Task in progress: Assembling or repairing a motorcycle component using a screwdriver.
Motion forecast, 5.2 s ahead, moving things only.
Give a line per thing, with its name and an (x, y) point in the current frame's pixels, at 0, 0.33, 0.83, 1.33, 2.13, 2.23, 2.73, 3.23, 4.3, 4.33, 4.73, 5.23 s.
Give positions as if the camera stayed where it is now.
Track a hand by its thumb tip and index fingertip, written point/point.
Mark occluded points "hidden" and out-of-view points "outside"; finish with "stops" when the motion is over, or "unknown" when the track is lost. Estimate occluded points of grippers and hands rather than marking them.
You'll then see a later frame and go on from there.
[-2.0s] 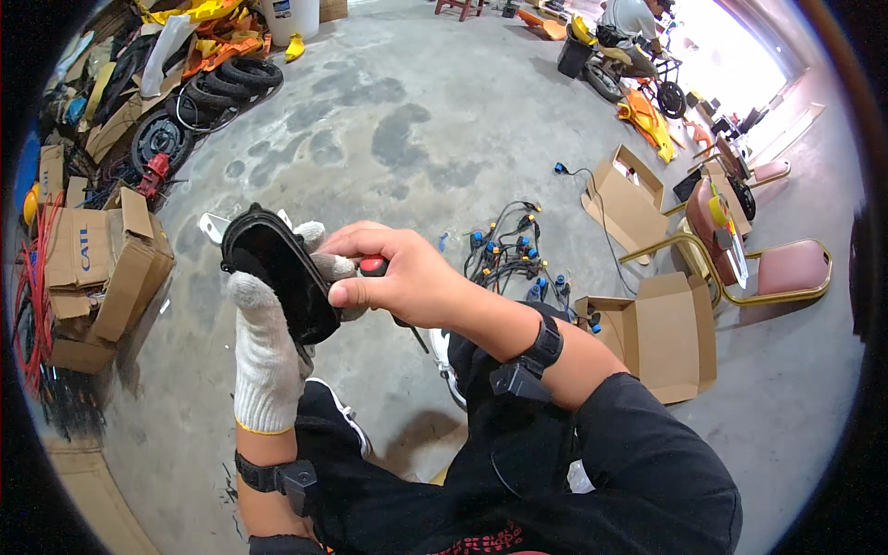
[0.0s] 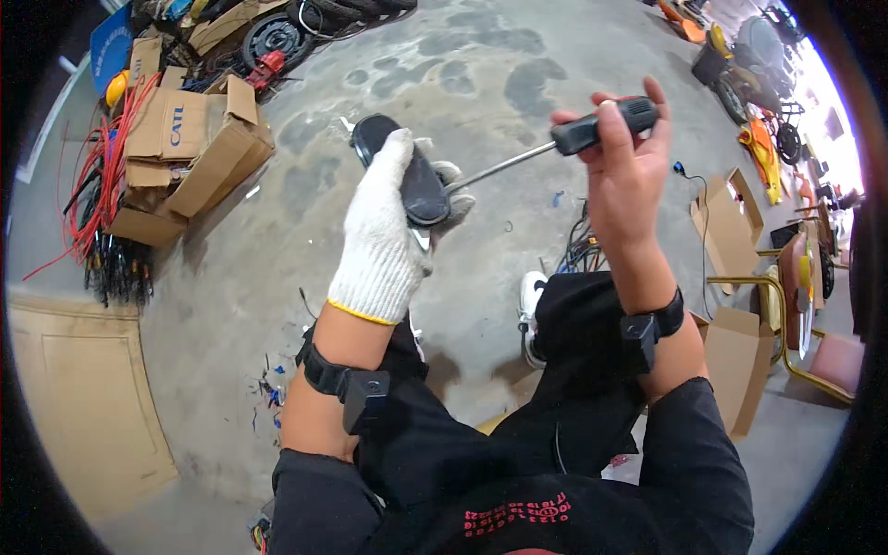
black oval motorcycle instrument display with metal bracket: (404, 169) (409, 170) (411, 169) (399, 174) (358, 149) (355, 149) stops
screwdriver with black and red handle: (558, 143) (559, 141) (555, 143) (543, 146) (505, 155) (512, 152) (504, 153) (495, 159) (495, 155) (493, 157) (496, 157) (490, 162)
left hand: (396, 141)/(420, 153) (407, 138)/(433, 154) (411, 138)/(433, 156) (404, 141)/(420, 159) (385, 135)/(375, 146) (383, 135)/(374, 146) (375, 136)/(373, 150) stops
right hand: (601, 110)/(633, 79) (611, 107)/(650, 84) (598, 112)/(644, 81) (557, 135)/(613, 84) (573, 120)/(565, 110) (586, 126)/(573, 101) (576, 129)/(559, 110) (556, 141)/(547, 131) (568, 129)/(550, 111) (562, 130)/(546, 116) (558, 135)/(552, 115) (549, 138)/(541, 136)

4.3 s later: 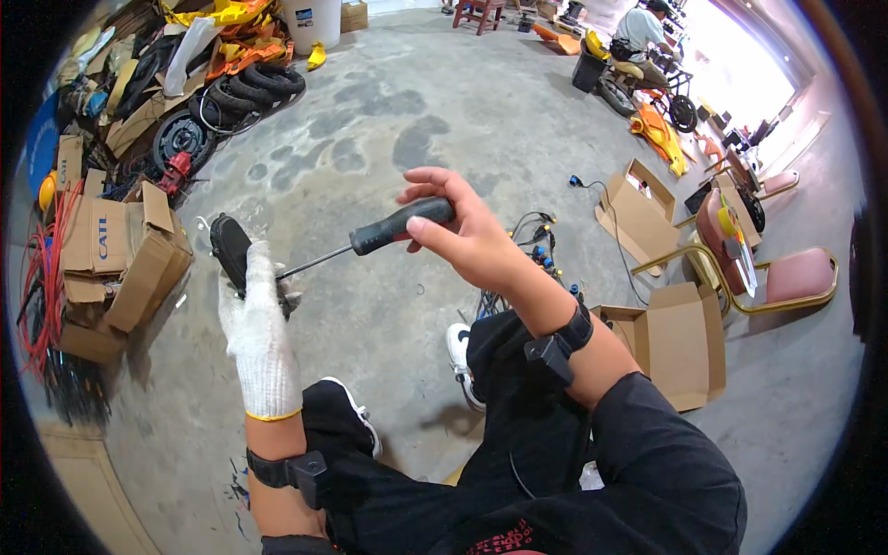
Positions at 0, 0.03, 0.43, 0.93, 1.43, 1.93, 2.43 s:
right hand: (421, 199)/(408, 183) (417, 200)/(407, 189) (415, 206)/(412, 186) (412, 209)/(409, 207) (409, 211)/(410, 202) (407, 211)/(410, 212) (403, 219)/(406, 210)

